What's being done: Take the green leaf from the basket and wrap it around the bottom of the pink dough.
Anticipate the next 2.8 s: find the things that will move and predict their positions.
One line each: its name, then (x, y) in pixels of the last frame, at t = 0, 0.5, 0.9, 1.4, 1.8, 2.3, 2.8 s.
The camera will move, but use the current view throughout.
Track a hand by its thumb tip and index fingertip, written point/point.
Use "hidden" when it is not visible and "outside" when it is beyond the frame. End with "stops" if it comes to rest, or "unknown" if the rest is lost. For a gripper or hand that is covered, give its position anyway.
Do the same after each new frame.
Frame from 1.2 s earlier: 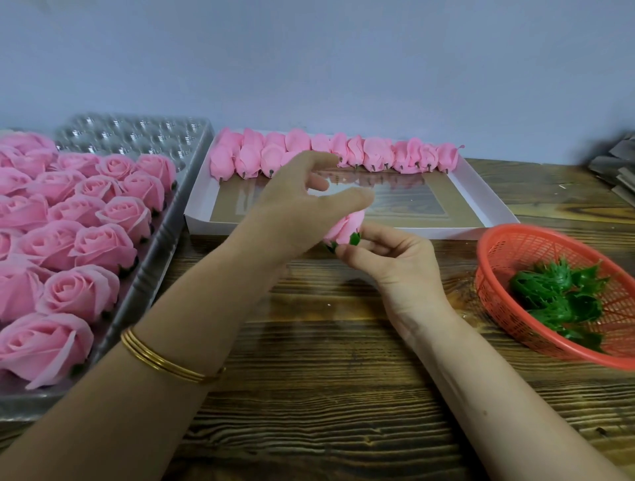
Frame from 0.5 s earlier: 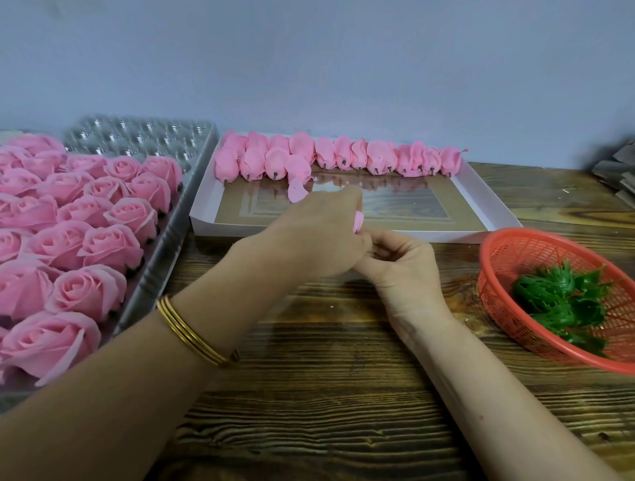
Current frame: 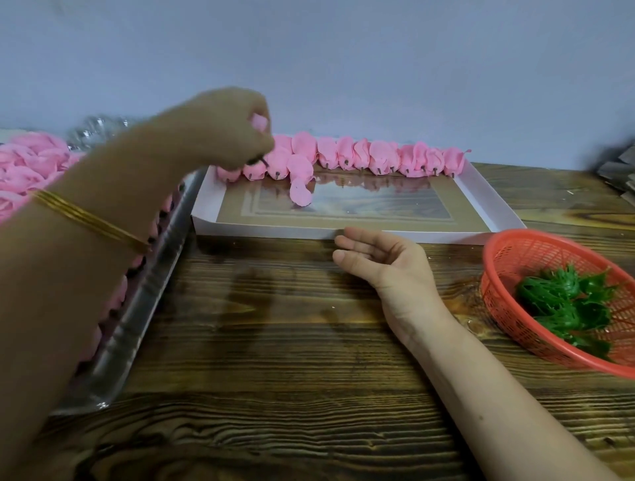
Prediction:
pink rose with green sepal: (259, 125) (181, 111) (191, 145) hidden hidden hidden hidden
left hand: (268, 141)/(269, 138) (183, 129)/(178, 129) (194, 167)/(187, 154) (187, 171)/(172, 174) (190, 171)/(179, 179) (218, 182)/(190, 174) (224, 167)/(196, 147)
right hand: (332, 259)/(342, 231) (335, 260)/(343, 230) (337, 260)/(342, 231) (339, 258)/(342, 231) (340, 258)/(342, 232) (340, 260)/(341, 233) (351, 247)/(353, 223)

